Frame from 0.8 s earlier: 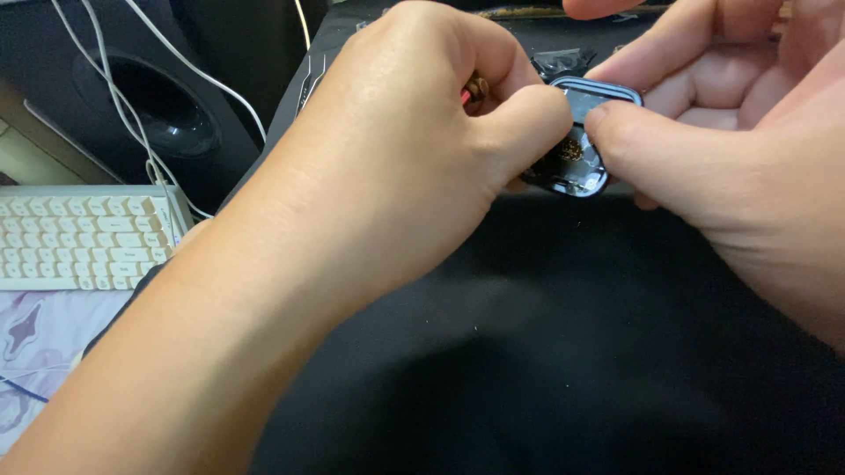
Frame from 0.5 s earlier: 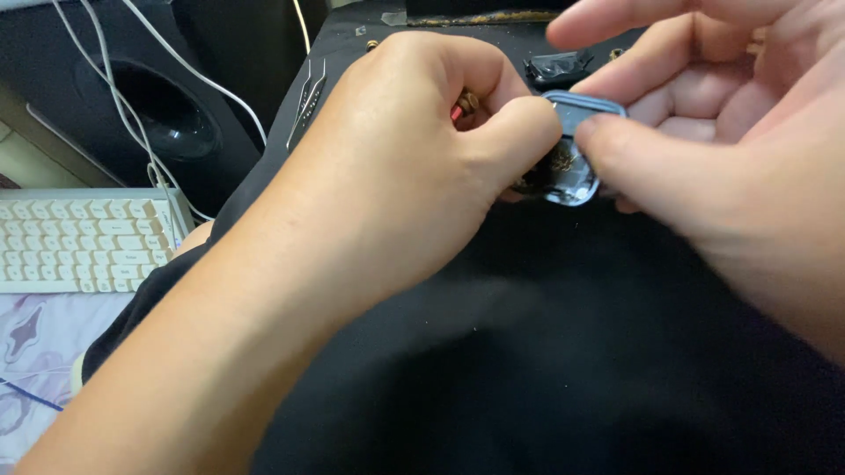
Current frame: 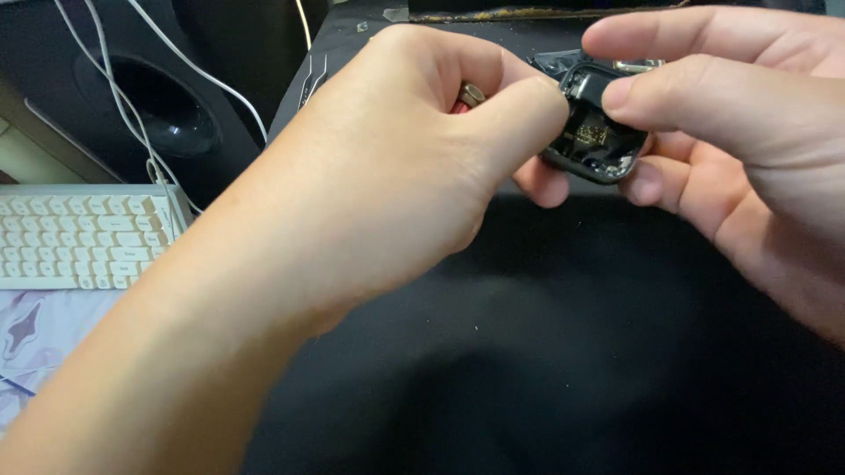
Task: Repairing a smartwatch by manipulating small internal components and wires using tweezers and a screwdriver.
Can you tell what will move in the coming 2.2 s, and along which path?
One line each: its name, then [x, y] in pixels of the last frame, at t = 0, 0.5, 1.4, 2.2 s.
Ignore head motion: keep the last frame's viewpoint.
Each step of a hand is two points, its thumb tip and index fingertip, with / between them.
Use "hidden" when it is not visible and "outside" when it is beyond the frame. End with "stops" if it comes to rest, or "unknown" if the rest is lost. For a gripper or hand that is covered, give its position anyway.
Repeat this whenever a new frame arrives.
opened smartwatch body: [597, 125] [600, 144] [544, 160] [507, 149]
red and brass precision screwdriver: [467, 99] [488, 119] [450, 148] [319, 131]
left hand: [536, 122]/[536, 195] [554, 148]/[546, 187] [506, 161]/[524, 180] outside/[278, 22]
right hand: [614, 91]/[595, 44] [589, 115]/[561, 64] [536, 128]/[526, 97] [505, 166]/[479, 127]

